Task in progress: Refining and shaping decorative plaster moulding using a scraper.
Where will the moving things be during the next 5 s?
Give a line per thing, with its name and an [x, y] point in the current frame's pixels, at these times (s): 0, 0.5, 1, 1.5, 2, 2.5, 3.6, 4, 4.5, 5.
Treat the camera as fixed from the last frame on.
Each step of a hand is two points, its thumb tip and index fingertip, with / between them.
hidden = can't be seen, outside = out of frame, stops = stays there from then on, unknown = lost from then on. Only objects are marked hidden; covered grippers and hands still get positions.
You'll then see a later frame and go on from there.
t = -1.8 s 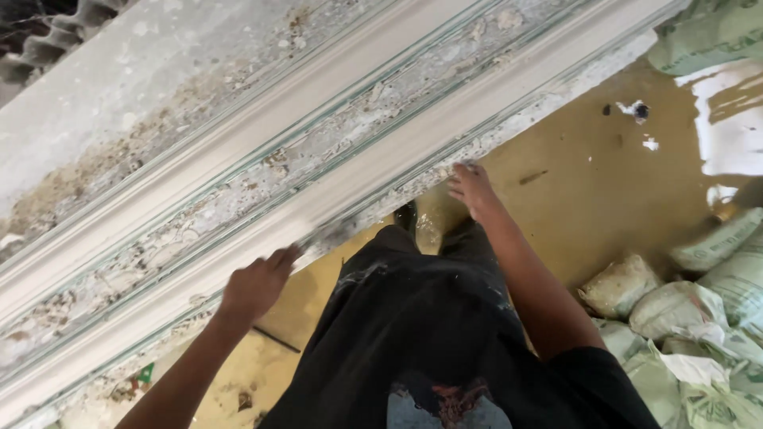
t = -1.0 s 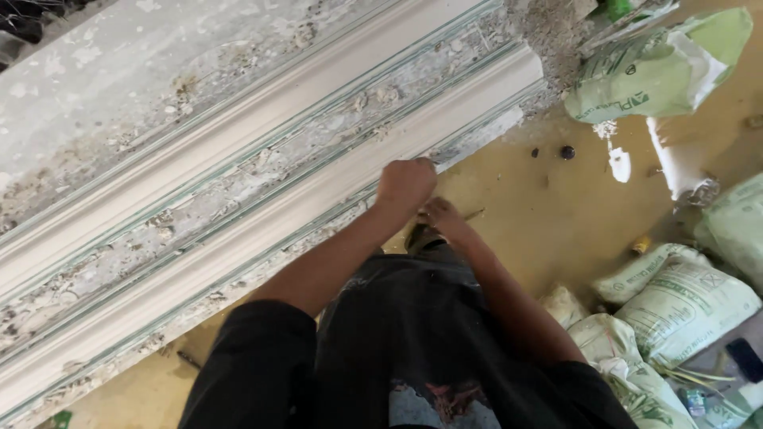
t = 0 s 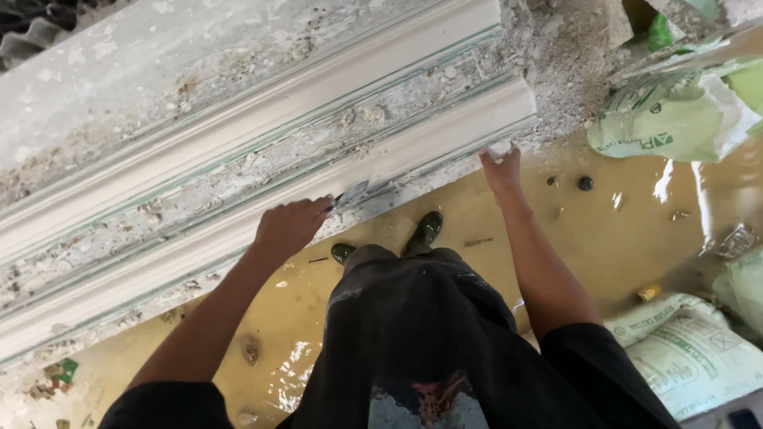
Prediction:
metal scraper with purple handle: [349, 195] [416, 171] [407, 186] [417, 178] [419, 178] [426, 168] [457, 159] [514, 122] [409, 193] [434, 136]
small white plaster lump: [498, 148] [497, 151] [496, 152] [493, 155] [489, 158] [487, 160] [486, 159] [476, 164] [479, 161] [474, 172]
left hand: [331, 215]/[332, 202] [394, 190]/[395, 175] [378, 205]/[383, 187] [395, 196]/[398, 182] [398, 196]/[400, 182] [402, 189]/[406, 180] [434, 176]/[438, 165] [503, 132]/[500, 127] [374, 214]/[387, 195] [525, 119]/[527, 115]
right hand: [480, 150]/[504, 141] [480, 151]/[501, 142] [480, 154]/[499, 143] [476, 156]/[494, 147] [472, 160]/[491, 149] [471, 161]/[497, 151] [470, 163]/[493, 151] [459, 169]/[481, 152] [464, 163]/[485, 156] [466, 175]/[477, 170]

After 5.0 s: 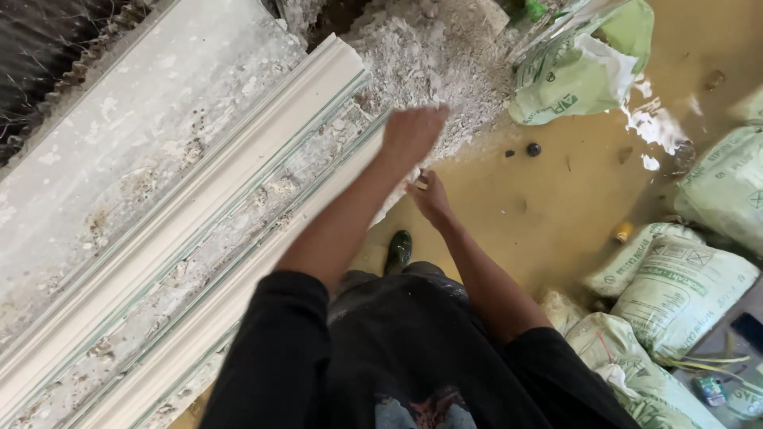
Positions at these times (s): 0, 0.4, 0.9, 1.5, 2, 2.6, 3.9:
metal scraper with purple handle: [348, 164] [355, 114] [333, 114] [312, 163] [290, 277] [282, 292] [288, 305]
left hand: [434, 119]/[436, 114] [343, 137]/[345, 129] [316, 130]/[334, 116] [292, 176]/[306, 176] [285, 292]/[282, 272] [260, 318]/[270, 296] [269, 339]/[272, 318]
right hand: [406, 183]/[419, 173] [464, 200]/[471, 193] [474, 231]/[477, 226] [471, 238]/[473, 232] [437, 230]/[440, 225] [429, 245]/[432, 240] [430, 244]/[433, 240]

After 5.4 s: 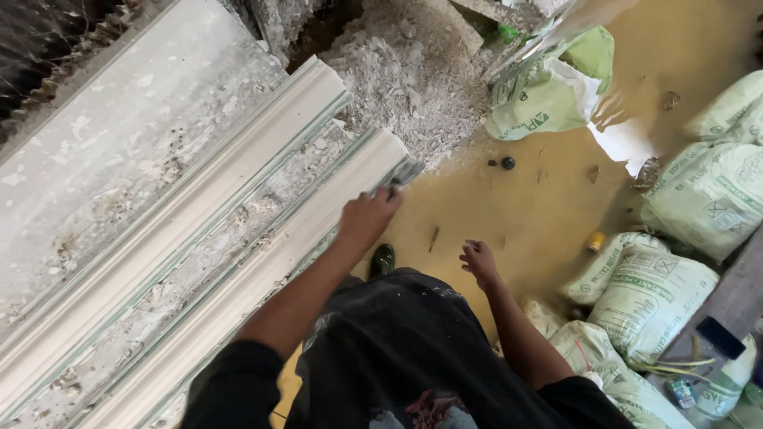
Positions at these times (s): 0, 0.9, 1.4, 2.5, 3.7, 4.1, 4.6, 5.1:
metal scraper with purple handle: [398, 178] [331, 140] [238, 312] outside outside outside outside outside
left hand: [382, 210]/[394, 195] [316, 146]/[325, 146] [262, 344]/[243, 335] outside outside outside outside outside
right hand: [465, 243]/[465, 240] [443, 183]/[438, 182] [374, 211]/[370, 203] outside outside outside outside outside

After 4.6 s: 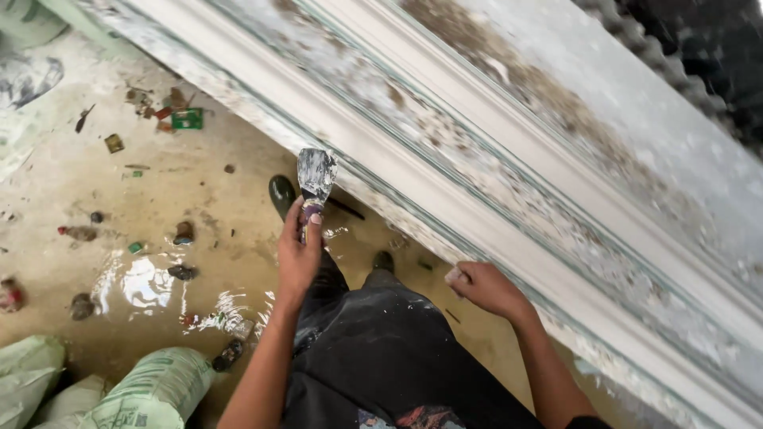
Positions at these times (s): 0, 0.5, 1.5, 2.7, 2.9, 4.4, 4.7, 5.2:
metal scraper with purple handle: [315, 188] [133, 22] outside outside outside outside outside outside
left hand: [317, 218]/[305, 199] [133, 37]/[139, 38] outside outside outside outside outside outside
right hand: [447, 278]/[462, 289] [162, 50]/[182, 41] outside outside outside outside outside outside

